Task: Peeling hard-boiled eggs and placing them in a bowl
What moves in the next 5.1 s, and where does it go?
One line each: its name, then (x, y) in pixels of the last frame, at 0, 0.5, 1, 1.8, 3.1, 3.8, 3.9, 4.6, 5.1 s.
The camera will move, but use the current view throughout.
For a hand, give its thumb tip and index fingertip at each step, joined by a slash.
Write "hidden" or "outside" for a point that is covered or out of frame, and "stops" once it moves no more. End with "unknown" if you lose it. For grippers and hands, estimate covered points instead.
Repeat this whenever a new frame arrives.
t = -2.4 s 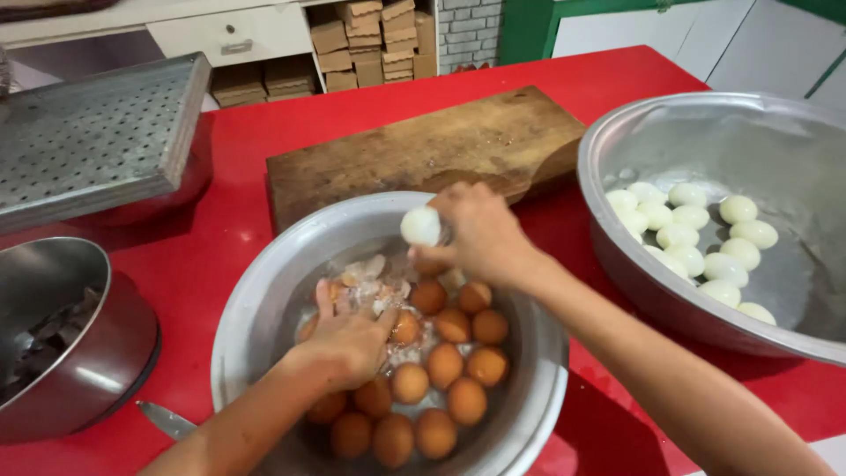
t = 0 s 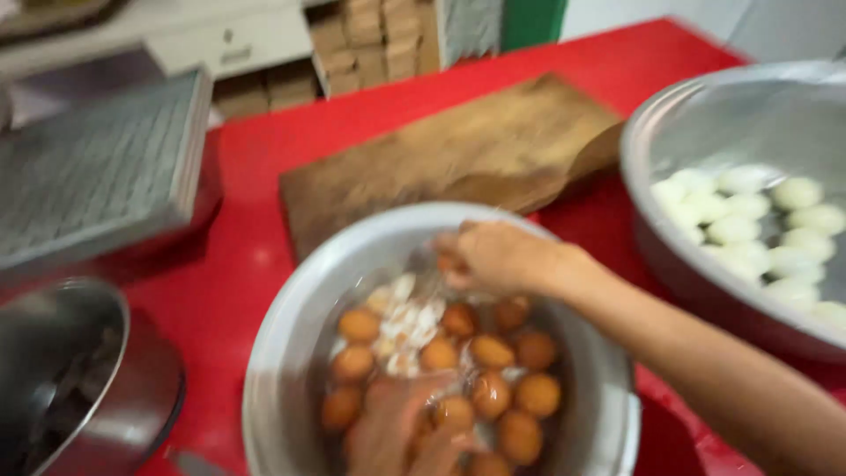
brown boiled egg: (452, 266) (479, 213) (515, 160) (512, 150) (509, 162) (516, 158) (504, 162) (516, 153) (518, 158)
left hand: (440, 414)/(417, 376) (430, 382)/(402, 346) (426, 394)/(424, 361) (436, 411)/(425, 364) stops
right hand: (457, 283)/(458, 273) (476, 202)/(446, 180) (509, 166)/(512, 141) (504, 173)/(516, 137) (504, 180)/(501, 150) (502, 170)/(517, 148) (496, 175)/(500, 132) (511, 157)/(523, 146) (510, 163)/(519, 139)

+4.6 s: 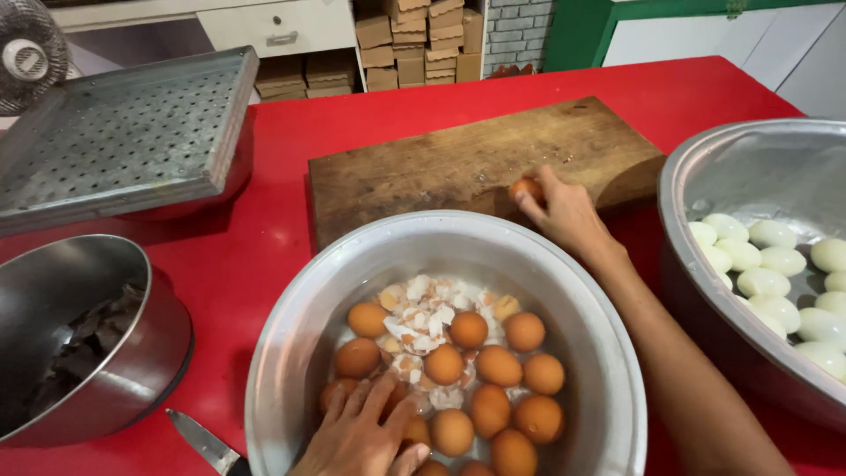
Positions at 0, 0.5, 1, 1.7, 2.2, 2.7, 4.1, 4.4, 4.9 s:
brown boiled egg: (526, 192) (528, 197) (527, 198) (497, 202) (413, 311) (393, 305) (394, 303) (395, 316) (407, 308)
left hand: (423, 452)/(415, 401) (423, 452)/(416, 400) (424, 453)/(416, 402) (414, 354)/(427, 322) (431, 317)/(423, 310) (394, 273)/(405, 286) (392, 272)/(398, 285) (383, 265)/(412, 292) (406, 285)/(407, 295)
right hand: (521, 195)/(534, 186) (520, 201)/(530, 178) (520, 215)/(523, 179) (485, 231)/(494, 192) (441, 328)/(438, 305) (409, 310)/(408, 294) (405, 294)/(406, 287) (413, 318)/(403, 306) (448, 303)/(449, 307)

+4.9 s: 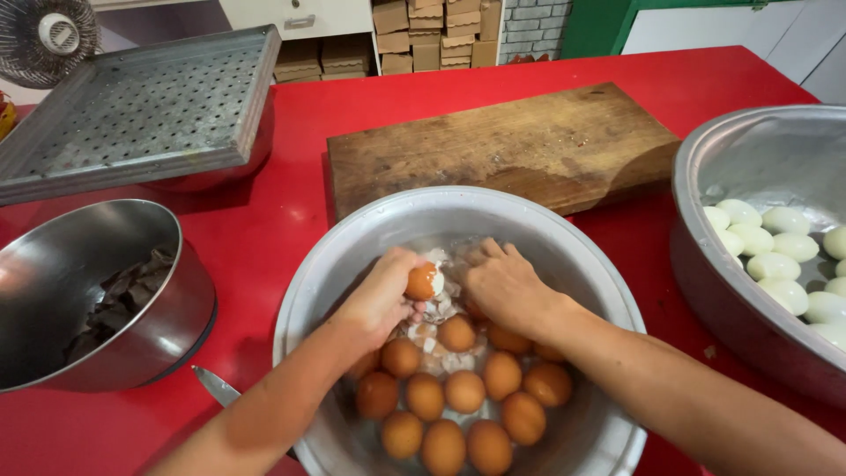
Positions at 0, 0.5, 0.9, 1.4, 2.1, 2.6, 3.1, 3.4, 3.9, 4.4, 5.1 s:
brown boiled egg: (423, 280) (418, 260) (415, 252) (419, 240) (423, 236) (424, 242) (418, 240) (404, 263) (409, 274) (413, 271) (423, 244)
left hand: (424, 257)/(423, 268) (417, 241)/(420, 240) (414, 235)/(418, 232) (410, 232)/(414, 219) (413, 240)/(417, 219) (420, 238)/(424, 216) (398, 219)/(410, 225) (401, 228)/(402, 248) (414, 236)/(429, 257) (409, 244)/(420, 261) (424, 240)/(415, 221)
right hand: (463, 276)/(464, 280) (435, 265)/(433, 251) (437, 264)/(440, 260) (437, 246)/(443, 250) (443, 235)/(441, 234) (439, 241)/(442, 237) (452, 239)/(447, 228) (449, 261)/(438, 225) (427, 280)/(422, 261) (431, 273)/(435, 268) (418, 281)/(419, 220)

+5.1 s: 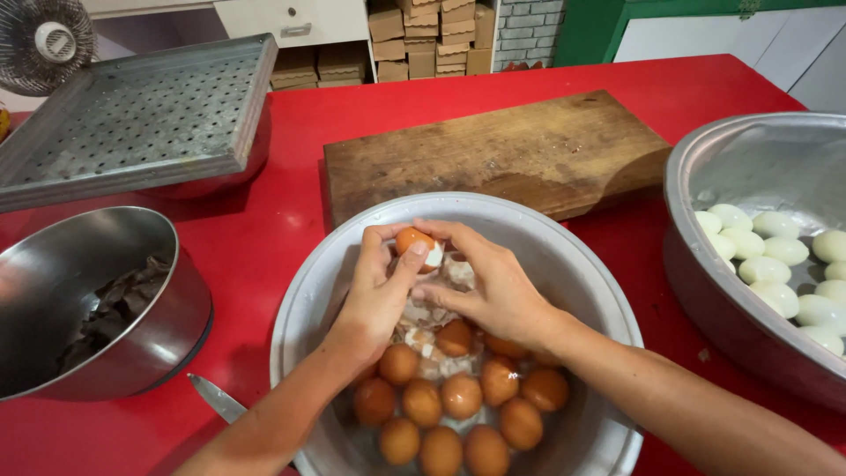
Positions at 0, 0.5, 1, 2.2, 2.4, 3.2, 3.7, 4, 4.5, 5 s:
brown boiled egg: (419, 249) (522, 156) (525, 172) (421, 292) (422, 291) (455, 339) (440, 337) (432, 336) (417, 334) (417, 334)
brown boiled egg: (545, 389) (545, 389) (545, 389) (545, 389) (545, 389) (517, 343) (497, 310) (479, 315) (480, 333) (483, 340)
brown boiled egg: (440, 451) (440, 451) (440, 451) (440, 451) (440, 451) (440, 451) (440, 451) (440, 451) (457, 454) (470, 395)
left hand: (420, 244)/(411, 226) (406, 252)/(409, 238) (427, 267)/(428, 256) (440, 310)/(421, 278) (436, 307)/(420, 276) (456, 336)/(442, 313) (483, 354)/(487, 279) (463, 385)/(448, 341) outside/(453, 436) (460, 418)/(472, 398)
right hand: (414, 286)/(415, 225) (515, 172)/(518, 146) (528, 172)/(524, 168) (435, 282)/(434, 280) (432, 279)/(432, 279) (523, 386)/(511, 367) (489, 296)/(465, 314) (479, 313)/(469, 312) (478, 360)/(474, 328) (492, 354)/(459, 319)

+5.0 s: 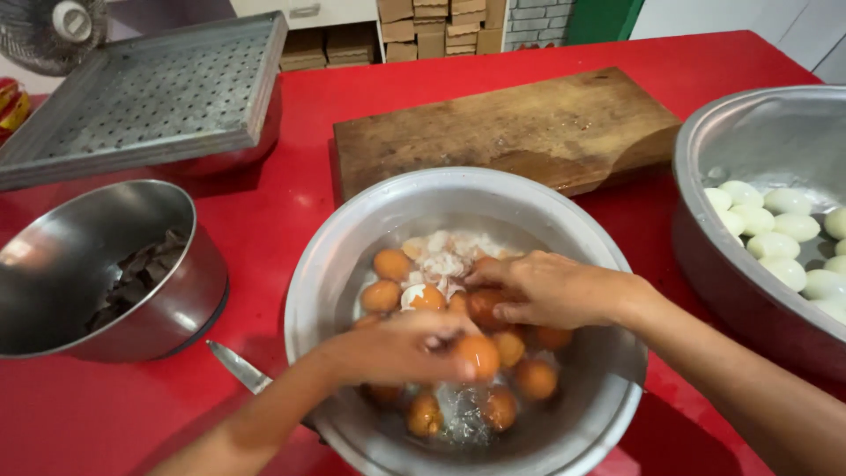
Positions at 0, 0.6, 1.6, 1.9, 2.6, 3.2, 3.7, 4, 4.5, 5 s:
brown boiled egg: (488, 305) (482, 264) (532, 153) (545, 147) (542, 158) (502, 140) (494, 181) (502, 181) (492, 185) (490, 187)
brown boiled egg: (475, 357) (492, 315) stops
left hand: (465, 373)/(476, 358) (418, 294)/(402, 301) (421, 308)/(405, 300) (421, 307)/(404, 304) (419, 303)/(407, 302) (419, 300)/(406, 304) (416, 306)/(402, 301) (413, 301)/(402, 296) (414, 303)/(401, 299) (413, 304)/(405, 289)
right hand: (497, 318)/(465, 286) (471, 289)/(464, 246) (520, 169)/(531, 142) (528, 170)/(551, 142) (532, 169)/(546, 144) (495, 164)/(490, 127) (503, 200)/(492, 175) (504, 197)/(500, 188) (498, 204)/(481, 183) (493, 209)/(477, 177)

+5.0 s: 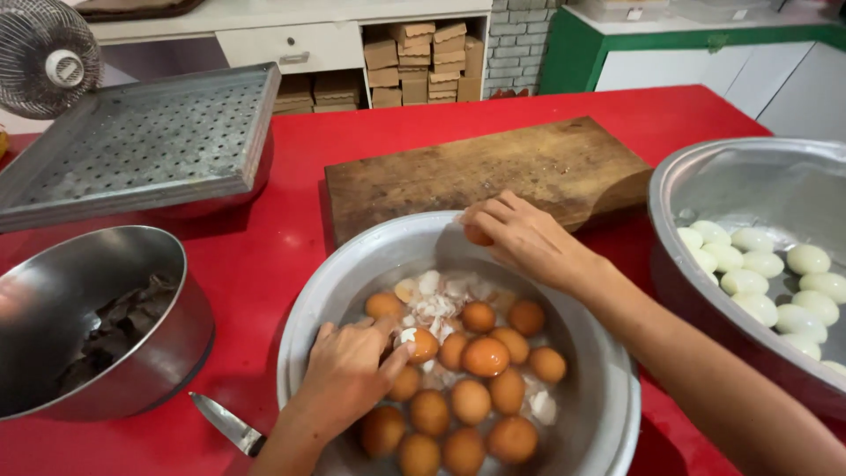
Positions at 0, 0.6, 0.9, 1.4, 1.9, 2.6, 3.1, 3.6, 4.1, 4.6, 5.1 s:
right hand: (483, 252)/(467, 222) (501, 256)/(492, 221) (501, 261)/(480, 221) (488, 243)/(472, 229) (483, 247)/(470, 237) (486, 261)/(467, 222) (487, 258)/(488, 225) (477, 249)/(474, 228) (465, 243)/(463, 225) (478, 244)/(464, 207) (485, 246)/(477, 212)

